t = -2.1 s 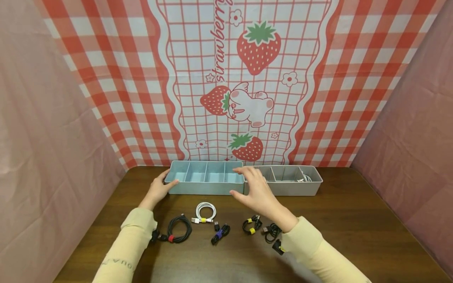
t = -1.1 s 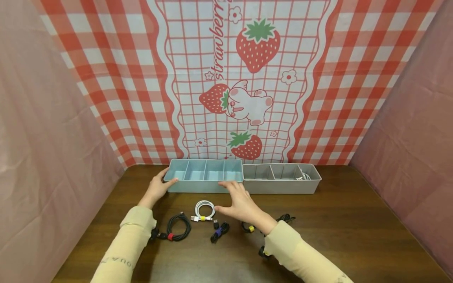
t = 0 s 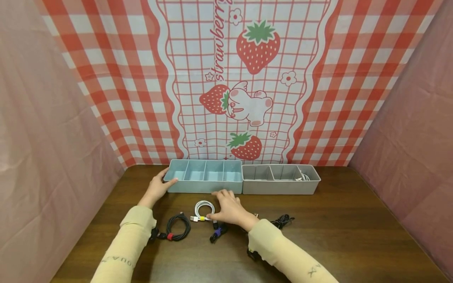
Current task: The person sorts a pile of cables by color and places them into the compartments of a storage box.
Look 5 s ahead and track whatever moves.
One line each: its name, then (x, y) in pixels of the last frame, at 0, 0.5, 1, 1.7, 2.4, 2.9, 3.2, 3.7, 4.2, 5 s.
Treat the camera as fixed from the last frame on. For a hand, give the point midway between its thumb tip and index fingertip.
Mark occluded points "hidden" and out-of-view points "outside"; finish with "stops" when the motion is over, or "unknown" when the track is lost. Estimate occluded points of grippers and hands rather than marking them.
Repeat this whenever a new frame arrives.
white coiled cable with yellow tie: (204, 211) (204, 211) (205, 211) (210, 209) (216, 205) (221, 200) (224, 196) (228, 191) (235, 179) (244, 169)
right hand: (214, 204) (211, 210) (213, 211) (216, 208) (223, 203) (228, 197) (231, 193) (234, 188) (242, 177) (250, 167)

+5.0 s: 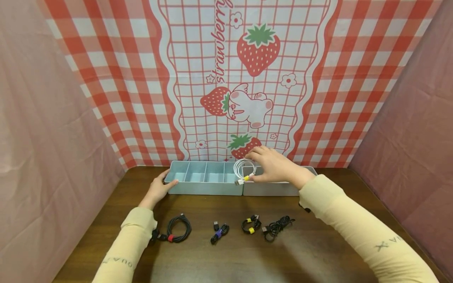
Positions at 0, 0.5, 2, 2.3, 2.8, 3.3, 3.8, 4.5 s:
white coiled cable with yellow tie: (244, 170) (248, 166) (256, 165) (257, 169) (263, 171) (265, 172) stops
right hand: (251, 168) (255, 163) (262, 164) (263, 167) (268, 169) (270, 171) stops

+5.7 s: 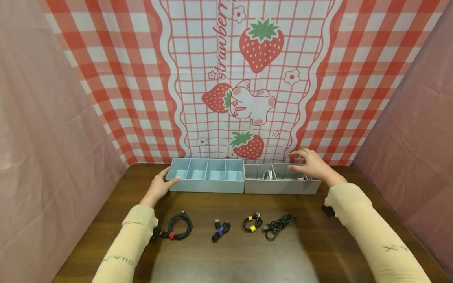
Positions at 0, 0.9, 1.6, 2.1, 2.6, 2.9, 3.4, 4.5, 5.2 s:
left hand: (179, 171) (179, 171) (179, 171) (179, 171) (179, 171) (179, 171) (177, 171) (180, 193) (187, 218)
right hand: (293, 161) (314, 167) (320, 172) (318, 171) stops

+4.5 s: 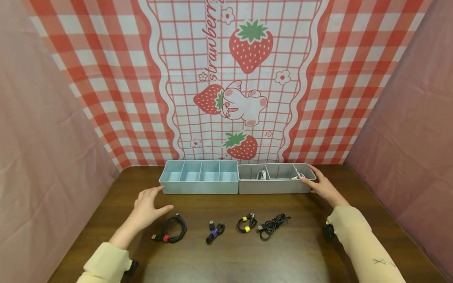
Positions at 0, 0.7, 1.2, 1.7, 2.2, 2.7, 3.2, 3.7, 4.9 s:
black coiled cable with red tie: (174, 229) (174, 229) (174, 229) (174, 230) (175, 227) (176, 221) (177, 211) (181, 201) (196, 179)
left hand: (173, 195) (180, 220) (179, 230) (179, 231) (181, 227) (181, 221) (182, 211) (186, 201) (200, 179)

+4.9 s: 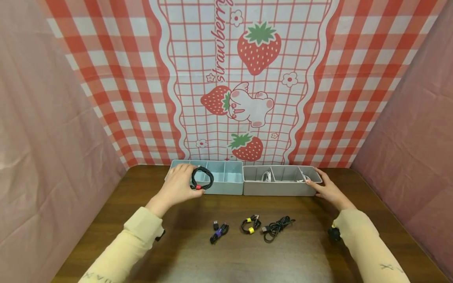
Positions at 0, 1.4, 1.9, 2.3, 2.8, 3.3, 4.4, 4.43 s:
black coiled cable with red tie: (202, 178) (220, 171) (222, 173) (224, 175) (224, 176) (224, 175) (229, 172) (229, 172)
left hand: (206, 179) (223, 172) (226, 175) (227, 176) (227, 176) (227, 175) (233, 171) (233, 171)

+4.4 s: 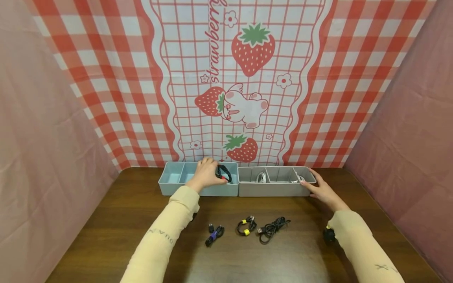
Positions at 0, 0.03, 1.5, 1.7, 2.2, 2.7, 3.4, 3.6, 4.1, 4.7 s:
left hand: (228, 173) (228, 173) (224, 171) (223, 173) (220, 180) (218, 193) (216, 215) (216, 222) (214, 237) (213, 239)

